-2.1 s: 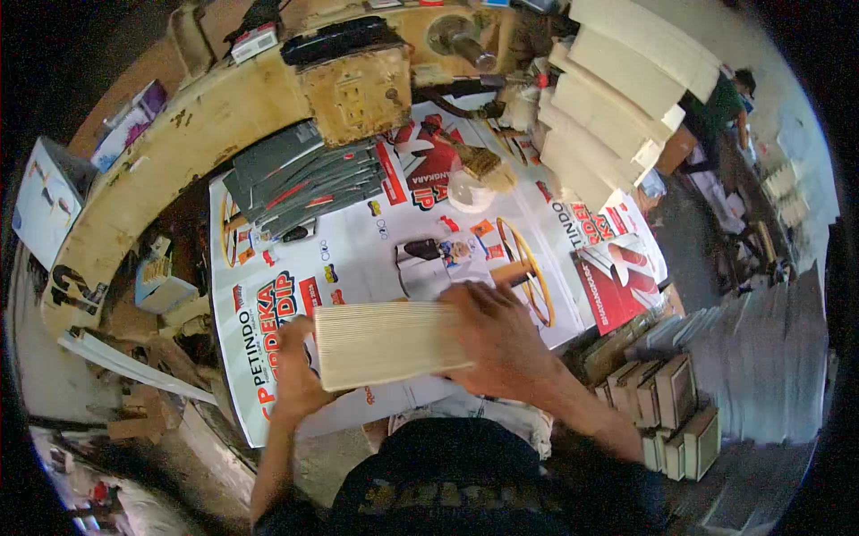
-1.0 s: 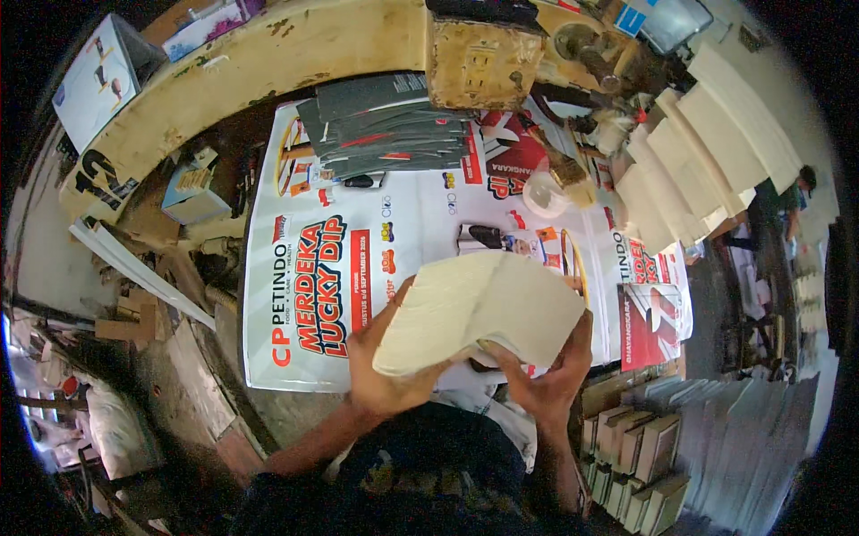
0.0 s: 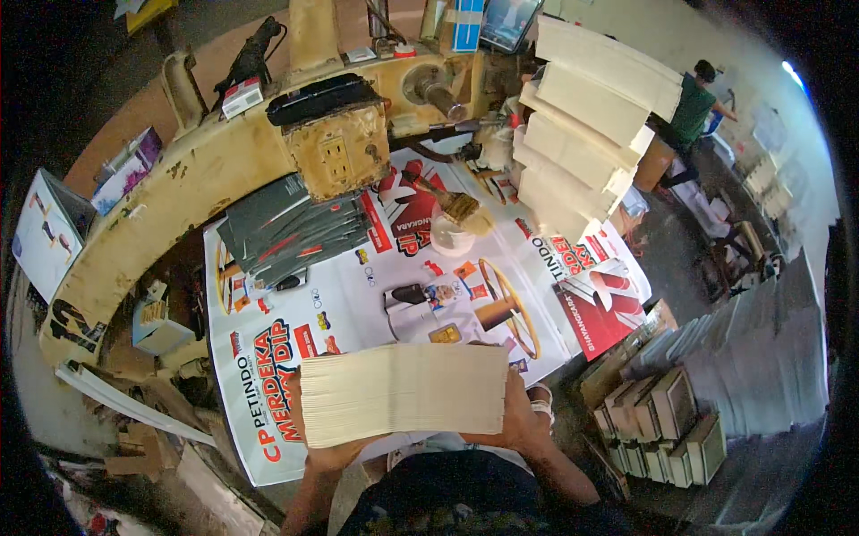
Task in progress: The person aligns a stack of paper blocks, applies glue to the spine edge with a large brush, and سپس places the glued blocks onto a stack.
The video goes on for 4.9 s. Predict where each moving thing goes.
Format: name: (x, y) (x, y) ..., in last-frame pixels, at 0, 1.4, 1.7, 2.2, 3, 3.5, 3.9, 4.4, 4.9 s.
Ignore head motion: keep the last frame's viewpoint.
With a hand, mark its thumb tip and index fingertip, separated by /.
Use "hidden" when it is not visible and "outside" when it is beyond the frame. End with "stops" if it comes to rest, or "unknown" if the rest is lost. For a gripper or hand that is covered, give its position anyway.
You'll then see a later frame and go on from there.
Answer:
stack of cream paper blocks: (403, 391) (420, 385) (426, 394) (393, 376) (387, 376) (389, 373) (381, 386) (370, 371) (368, 368)
left hand: (388, 415)/(340, 377) (383, 415)/(369, 344) (372, 419)/(369, 349) (345, 429)/(314, 374) (380, 424)/(363, 396) (380, 425)/(360, 400) (379, 436)/(359, 404) (357, 436)/(336, 389) (371, 423)/(340, 371)
right hand: (439, 420)/(453, 354) (438, 415)/(447, 359) (443, 413)/(445, 366) (468, 414)/(487, 333) (446, 407)/(447, 333) (447, 407)/(448, 332) (446, 415)/(448, 357) (591, 298)/(617, 270) (446, 424)/(447, 274)

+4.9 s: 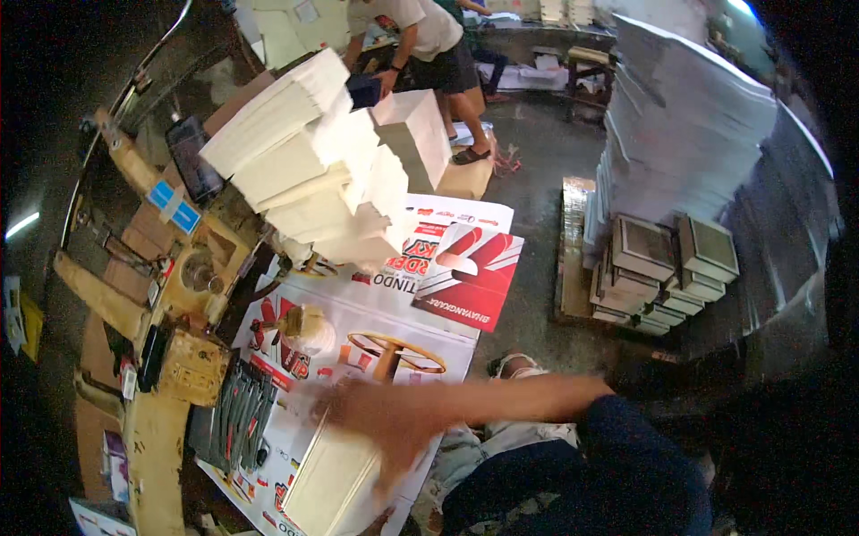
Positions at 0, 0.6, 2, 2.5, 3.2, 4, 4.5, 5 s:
stack of cream paper blocks: (333, 476) (338, 500) (351, 473) (376, 449) (374, 464) (337, 475) (352, 474) (352, 463)
left hand: (393, 501)/(341, 484) (387, 514)/(333, 499) (372, 499)/(329, 487) (373, 500)/(309, 487) (360, 523)/(288, 479) (348, 514)/(292, 496) (400, 501)/(378, 498) (399, 506)/(373, 500)
right hand: (389, 485)/(290, 396) (378, 479)/(325, 456) (404, 474)/(378, 423) (427, 464)/(408, 438) (421, 469)/(392, 428) (398, 473)/(368, 415) (385, 459)/(331, 423) (403, 463)/(359, 412)

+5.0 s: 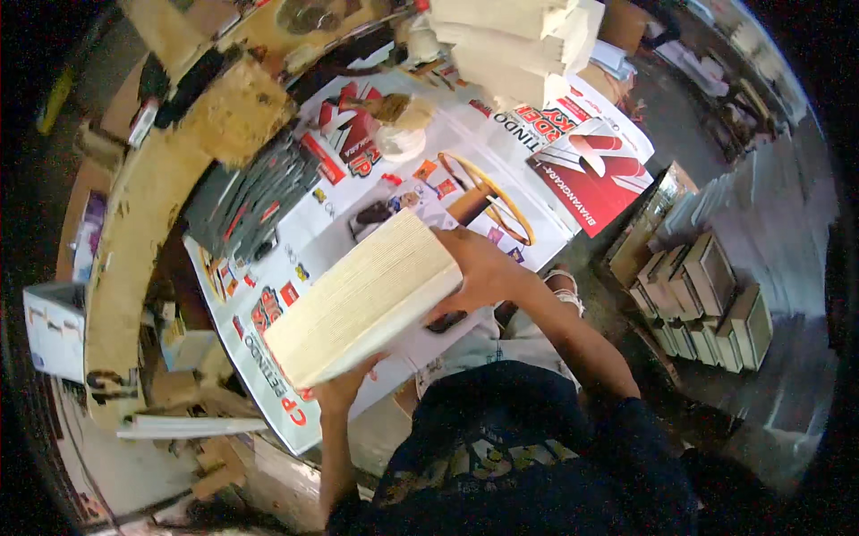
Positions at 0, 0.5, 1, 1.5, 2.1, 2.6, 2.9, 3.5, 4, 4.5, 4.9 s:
stack of cream paper blocks: (365, 299) (366, 318) (427, 253) (586, 155) (577, 157) (579, 156) (590, 154) (600, 159) (608, 168) (596, 168) (590, 167)
left hand: (385, 367)/(359, 348) (383, 365)/(352, 348) (389, 331)/(355, 295) (557, 181)/(543, 180) (565, 178)/(537, 189) (562, 178)/(537, 187) (561, 176)/(539, 184) (582, 187)/(546, 196) (627, 143)/(617, 118) (632, 168)/(622, 125) (631, 166)/(625, 124)
right hand: (434, 325)/(411, 244) (438, 330)/(423, 254) (513, 268)/(516, 193) (621, 125)/(609, 136) (608, 135)/(616, 144) (608, 135)/(617, 137) (638, 133)/(652, 135) (609, 189)/(603, 183) (613, 195)/(610, 186) (620, 198)/(616, 196) (643, 157)/(635, 167)

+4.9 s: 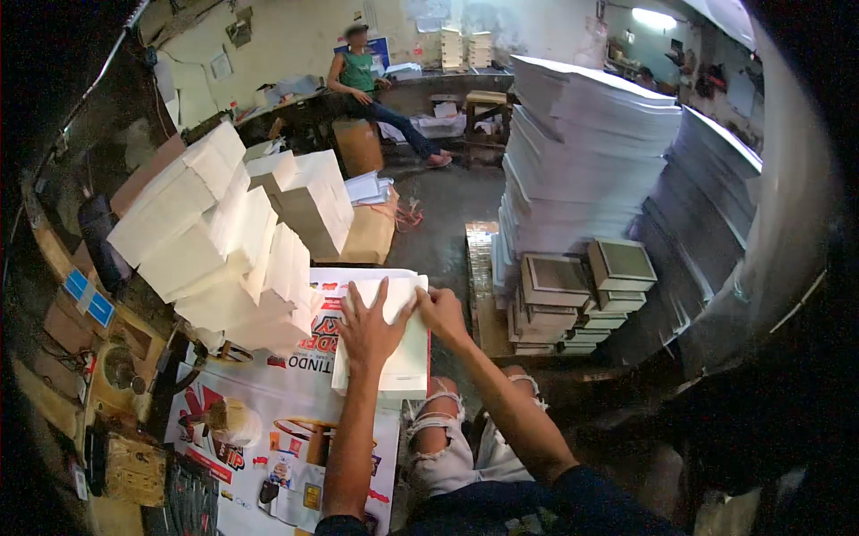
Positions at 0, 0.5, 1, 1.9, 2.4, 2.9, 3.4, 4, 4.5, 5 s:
stack of cream paper blocks: (384, 338) (382, 337) (385, 338) (384, 340) (381, 341) (379, 340) (389, 344) (382, 345) (412, 341) (403, 342)
left hand: (410, 309)/(382, 279) (412, 305)/(383, 277) (421, 300)/(389, 273) (412, 302)/(381, 278) (406, 300)/(375, 276) (394, 303)/(366, 280) (407, 305)/(376, 289) (403, 306)/(379, 303) (418, 299)/(391, 298) (412, 303)/(386, 299)
right hand: (415, 289)/(419, 298) (417, 285)/(420, 298) (425, 306)/(439, 312) (417, 358)/(412, 371) (415, 359)/(414, 353) (408, 364)/(419, 344) (421, 371)/(431, 348) (419, 364)/(428, 344) (495, 324)/(492, 310) (466, 360)/(471, 358)

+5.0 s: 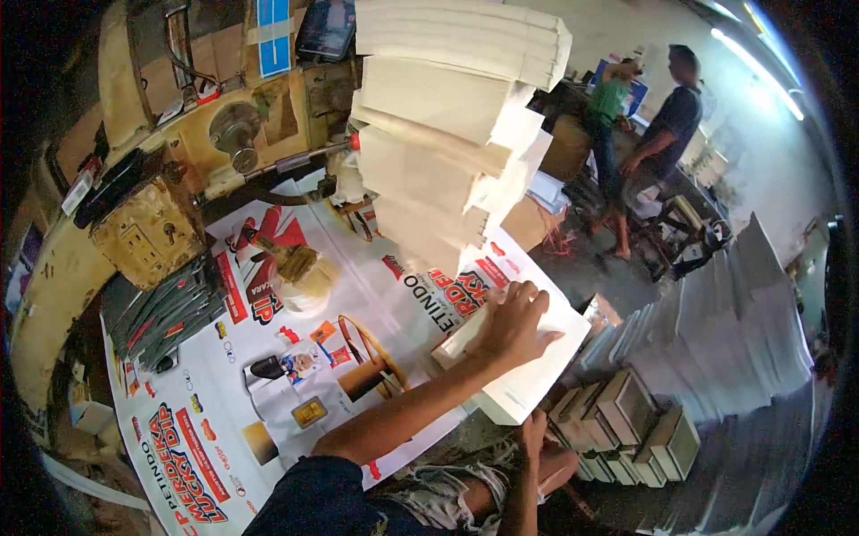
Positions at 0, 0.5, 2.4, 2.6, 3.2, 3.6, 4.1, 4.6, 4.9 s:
large glue brush: (291, 259) (291, 259) (306, 290) (319, 299) (325, 307) (357, 284) (407, 307) (377, 343) (425, 367)
plastic cup of white glue: (307, 291) (307, 291) (334, 329) (330, 332) (330, 326) (334, 320) (334, 322) (319, 319) (313, 304)
left hand: (557, 335)/(543, 311) (581, 331)/(567, 303) (351, 365)/(330, 294) (350, 358)/(323, 288) (350, 352)/(316, 282) (350, 354)/(327, 291) (348, 352)/(330, 293) (339, 350)/(318, 294) (306, 327)/(291, 280)
right hand: (521, 405)/(523, 406) (525, 408)/(534, 403) (319, 294)/(341, 284) (315, 309)/(336, 299) (318, 310)/(336, 300) (372, 260)/(385, 266) (423, 288)/(433, 286) (382, 357)/(374, 345) (402, 380)/(412, 366)

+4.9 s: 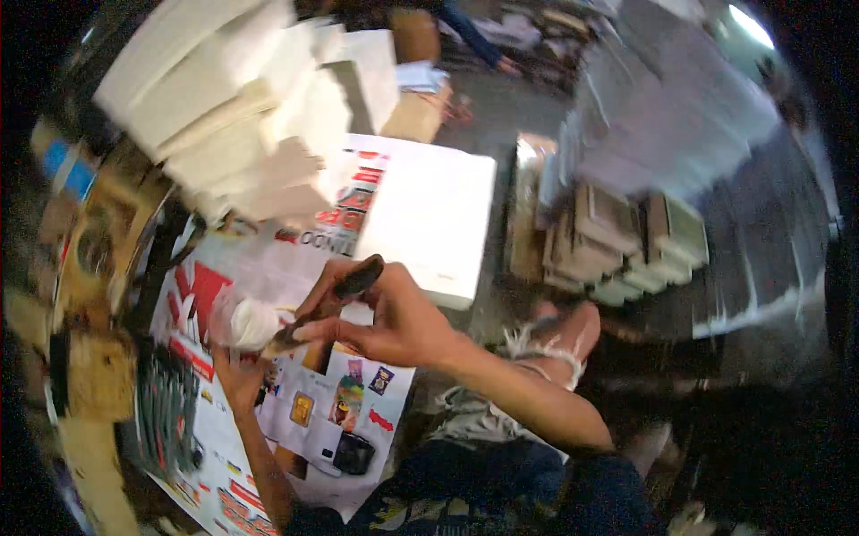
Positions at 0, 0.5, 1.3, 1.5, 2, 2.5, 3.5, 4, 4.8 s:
large glue brush: (315, 315) (574, 314) (522, 293) (514, 300) (519, 297) (531, 274) (582, 210) (531, 203) (535, 227)
left hand: (260, 342)/(223, 315) (388, 230)/(383, 202) (466, 189)/(476, 161) (468, 188)/(476, 161) (473, 185)/(477, 161) (471, 188)/(477, 163) (467, 191)/(475, 163) (467, 187)/(469, 158) (463, 189)/(467, 160)
right hand: (314, 338)/(315, 319) (614, 313)/(604, 317) (548, 295)/(543, 290) (533, 298)/(536, 297) (546, 297)/(549, 296) (557, 269)/(555, 275) (602, 209)/(601, 209) (553, 206)/(546, 204) (561, 223)/(550, 225)

